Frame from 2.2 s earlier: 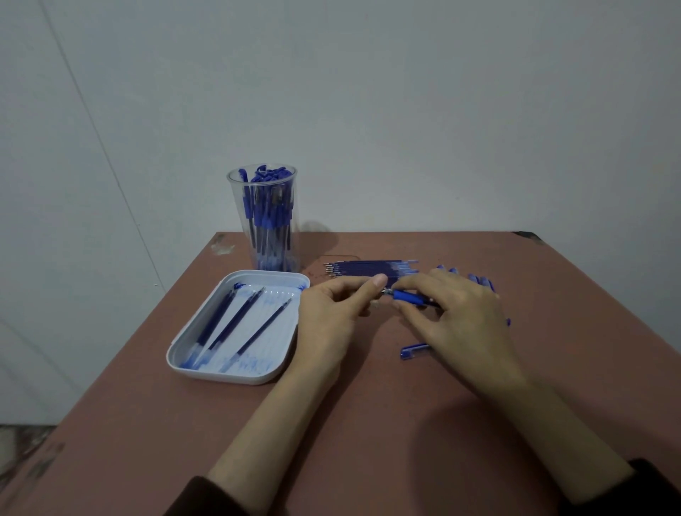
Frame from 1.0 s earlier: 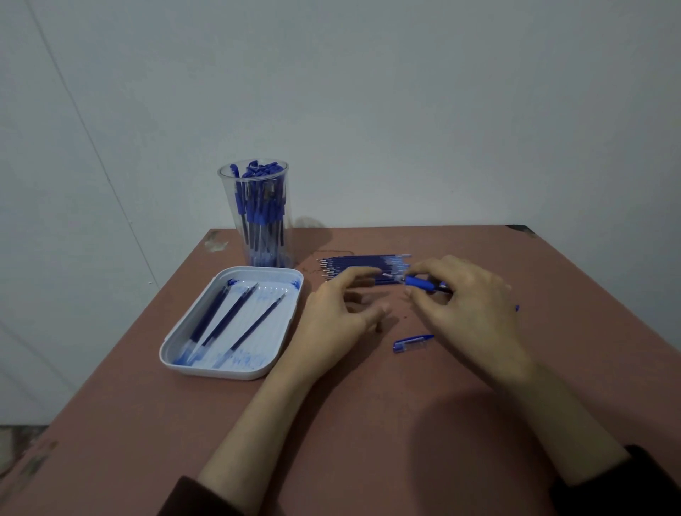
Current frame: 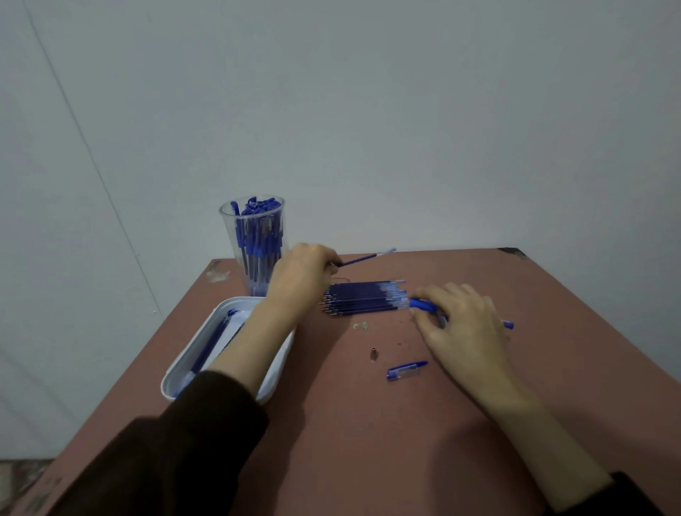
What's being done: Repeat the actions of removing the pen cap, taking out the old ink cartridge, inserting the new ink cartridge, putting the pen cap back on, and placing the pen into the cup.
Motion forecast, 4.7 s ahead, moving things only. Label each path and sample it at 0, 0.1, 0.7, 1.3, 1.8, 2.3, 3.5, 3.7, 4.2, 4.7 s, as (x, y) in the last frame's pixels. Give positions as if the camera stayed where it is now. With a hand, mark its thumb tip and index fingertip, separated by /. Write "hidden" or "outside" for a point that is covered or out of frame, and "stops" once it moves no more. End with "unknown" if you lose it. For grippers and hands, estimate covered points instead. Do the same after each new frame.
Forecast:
blue gel pen barrel: (438, 311) (432, 312) (427, 311) (421, 319) (418, 324) (418, 318) (418, 322) (416, 320) (434, 302) (420, 319)
metal pen tip cone: (373, 354) (373, 354) (373, 354) (373, 354) (373, 354) (373, 354) (373, 354) (373, 354) (375, 351) (372, 302)
blue ink cartridge: (360, 259) (355, 262) (359, 279) (352, 277) stops
blue ink cartridge: (249, 361) (249, 361) (249, 361) (249, 361) (245, 345) (336, 292) (338, 295) (356, 296) (421, 262) hidden
left hand: (331, 262)/(339, 258) (337, 265)/(344, 260) (327, 276)/(341, 275) (300, 285)/(307, 286) (254, 328)/(241, 343) (329, 283)/(318, 275) (337, 287)/(322, 278) (361, 293)/(349, 280) (378, 342)/(388, 336) (365, 303)/(361, 283)
right hand: (416, 311)/(412, 305) (412, 316)/(409, 310) (408, 312)/(405, 308) (404, 320)/(401, 317) (402, 326)/(397, 320) (399, 315)/(392, 304) (399, 323)/(390, 310) (393, 318)/(389, 306) (432, 278)/(421, 274) (396, 315)/(388, 307)

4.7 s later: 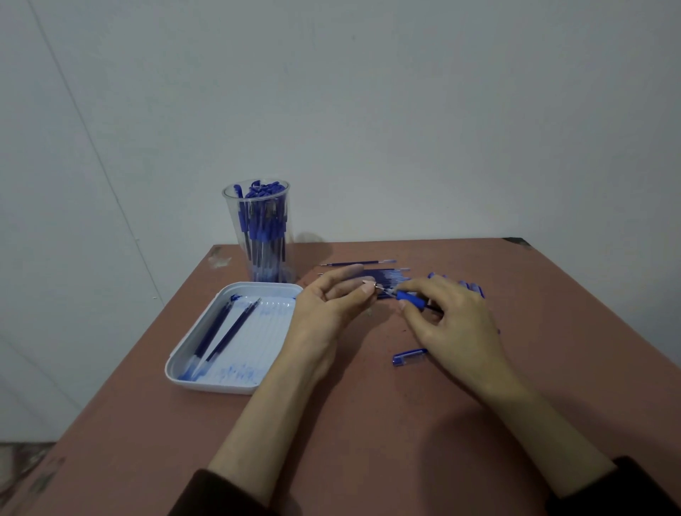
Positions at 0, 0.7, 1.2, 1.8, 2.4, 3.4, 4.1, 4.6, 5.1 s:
blue gel pen barrel: (428, 305) (414, 297) (415, 299) (417, 315) (442, 295) (426, 314) (409, 303) (221, 135) (255, 206)
blue pen cap: (410, 356) (410, 356) (410, 356) (410, 356) (411, 354) (378, 314) (365, 279) (180, 84) (246, 176)
metal pen tip cone: (379, 287) (381, 275) (386, 276) (387, 286) (406, 265) hidden hidden hidden hidden
left hand: (372, 289)/(367, 268) (386, 280)/(386, 275) (387, 275)/(391, 273) (392, 277)/(395, 277) (428, 366)/(419, 336) (396, 321)/(394, 306) (375, 289)/(372, 268) (187, 96)/(183, 61) (243, 178)/(243, 169)
right hand: (403, 301)/(395, 293) (397, 288)/(384, 283) (396, 288)/(386, 281) (397, 292)/(379, 298) (422, 279)/(411, 277) (399, 316)/(386, 289) (390, 303)/(378, 280) (390, 318)/(377, 287) (388, 319)/(376, 293)

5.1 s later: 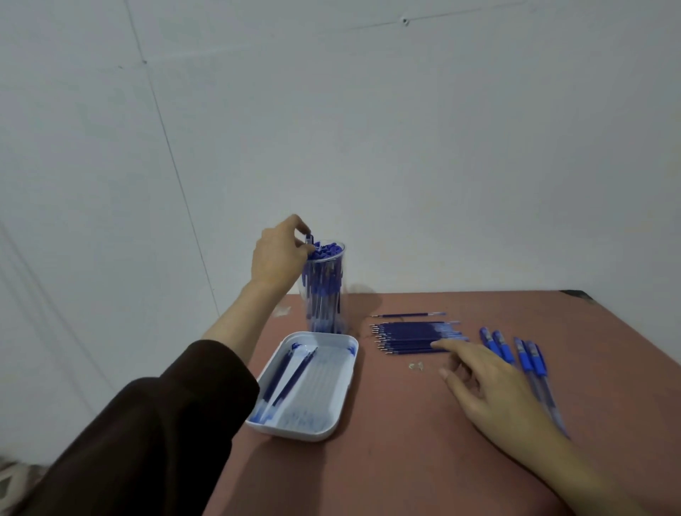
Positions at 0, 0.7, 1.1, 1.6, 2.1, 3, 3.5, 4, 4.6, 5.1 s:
blue gel pen barrel: (546, 386) (546, 386) (546, 386) (563, 416) (507, 377) (490, 379) (461, 389) (437, 400) (432, 382) (425, 392)
blue pen cap: (534, 353) (534, 353) (534, 353) (553, 364) (475, 339) (439, 361) (464, 425) stops
metal pen tip cone: hidden hidden hidden hidden hidden (472, 341) (460, 321) (432, 338) (431, 342) (423, 332)
left hand: (307, 243)/(307, 235) (390, 293)/(390, 293) (435, 358)/(436, 342) (436, 360)/(438, 343) (424, 346)/(426, 333) (431, 358)/(433, 351) (448, 355)/(453, 344) (435, 340)/(452, 340) (431, 338)/(438, 336) (423, 330)/(443, 330)
right hand: (440, 376)/(427, 350) (514, 345)/(507, 335) (549, 360)/(548, 355) (558, 361)/(560, 373) (479, 346)/(468, 332) (478, 358)/(471, 329) (472, 335)/(455, 335) (442, 345)/(435, 373) (438, 350)/(422, 351) (442, 349)/(429, 371)

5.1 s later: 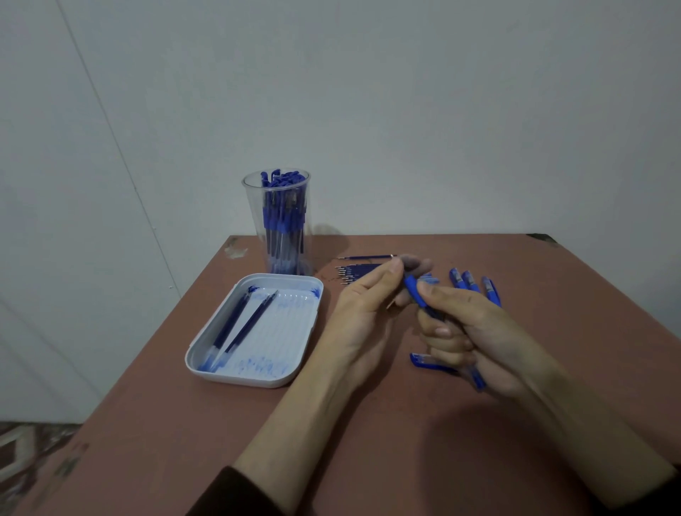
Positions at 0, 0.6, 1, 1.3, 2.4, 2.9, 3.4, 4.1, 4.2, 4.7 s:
blue gel pen barrel: (437, 317) (448, 295) (444, 299) (458, 296) (447, 298) (451, 299) (461, 288) (468, 296) (467, 296) (448, 303)
metal pen tip cone: (400, 265) (408, 261) (397, 274) (372, 271) (404, 331) stops
blue ink cartridge: hidden hidden hidden (412, 272) (405, 288) (393, 280) (396, 289) (387, 255) (385, 256) (382, 259)
blue ink cartridge: (247, 328) (247, 328) (247, 328) (247, 328) (247, 328) (247, 328) (247, 328) (247, 328) (247, 328) (258, 314)
left hand: (398, 265)/(420, 266) (396, 261)/(401, 246) (405, 276)/(400, 257) (384, 266)/(381, 268) (409, 288)/(412, 280) (387, 279)/(387, 272) (365, 286)/(373, 281) (363, 249)/(371, 249) (360, 250)/(369, 247) (275, 295)/(278, 295)
right hand: (419, 285)/(403, 308) (426, 281)/(418, 275) (414, 293)/(410, 278) (429, 292)/(428, 278) (420, 302)/(416, 292) (426, 298)/(420, 288) (454, 295)/(444, 287) (452, 301)/(451, 289) (450, 302)/(451, 290) (431, 303)/(430, 300)

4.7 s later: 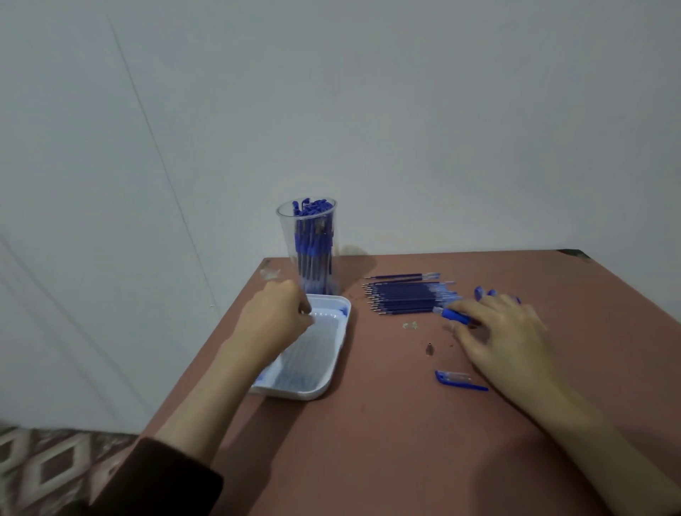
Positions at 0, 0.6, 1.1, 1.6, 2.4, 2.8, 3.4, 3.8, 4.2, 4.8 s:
blue gel pen barrel: (472, 321) (472, 321) (472, 320) (468, 324) (500, 303) (480, 317) (469, 324) (464, 318) (464, 318) (483, 314)
metal pen tip cone: (430, 349) (430, 349) (430, 349) (430, 349) (435, 351) (411, 297) (422, 301) (422, 292) (424, 292) (455, 271)
blue ink cartridge: (295, 328) (304, 315) (367, 284) (382, 292) (487, 254) (434, 296) hidden hidden hidden hidden
left hand: (307, 314)/(309, 313) (304, 296)/(309, 289) (355, 274)/(353, 272) (368, 278)/(366, 277) (437, 352)/(443, 342) (409, 300)/(413, 289) (427, 304)/(415, 274) (430, 297)/(440, 294) (431, 296)/(439, 291) (462, 332)/(461, 314)
right hand: (455, 321)/(454, 318) (456, 327)/(455, 319) (452, 322)/(444, 312) (447, 321)/(439, 314) (490, 279)/(473, 276) (454, 314)/(448, 304) (441, 317)/(436, 312) (439, 309)/(430, 302) (439, 310)/(430, 303) (469, 289)/(460, 292)

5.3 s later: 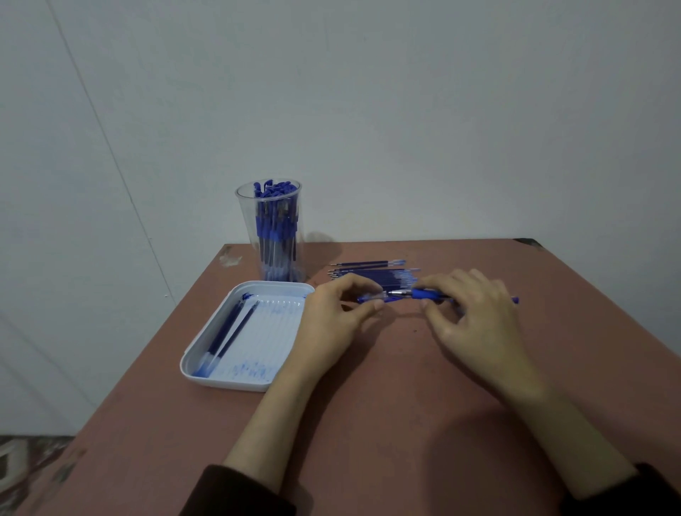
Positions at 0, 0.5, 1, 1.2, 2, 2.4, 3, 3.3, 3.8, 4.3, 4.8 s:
blue gel pen barrel: (444, 297) (434, 306) (422, 301) (332, 250) (262, 208) hidden hidden hidden hidden hidden hidden
blue pen cap: (378, 298) (384, 307) (372, 277) (292, 222) (255, 166) hidden hidden hidden hidden hidden hidden
blue gel pen barrel: (497, 326) (497, 326) (497, 326) (497, 326) (497, 326) (497, 317) (498, 307) (458, 302) (445, 321) (469, 297) (426, 329)
blue pen cap: (468, 289) (468, 289) (468, 289) (468, 289) (468, 289) (475, 285) (483, 280) (417, 282) (394, 307) (413, 345) (408, 356)
left hand: (385, 301)/(386, 293) (395, 308)/(397, 300) (377, 283)/(371, 261) (299, 225)/(292, 212) (256, 172)/(255, 157) (269, 169)/(267, 189) (384, 294)/(389, 284) (372, 291)/(381, 274) (395, 304)/(403, 290) (415, 343)/(411, 336) (394, 284)/(413, 275)
right hand: (428, 302)/(415, 290) (410, 310)/(398, 303) (405, 302)/(389, 277) (399, 309)/(389, 274) (398, 314)/(387, 296) (442, 291)/(436, 278) (501, 293)/(507, 305) (426, 289)/(419, 276) (402, 313)/(395, 297) (443, 291)/(447, 280) (403, 293)/(401, 321)

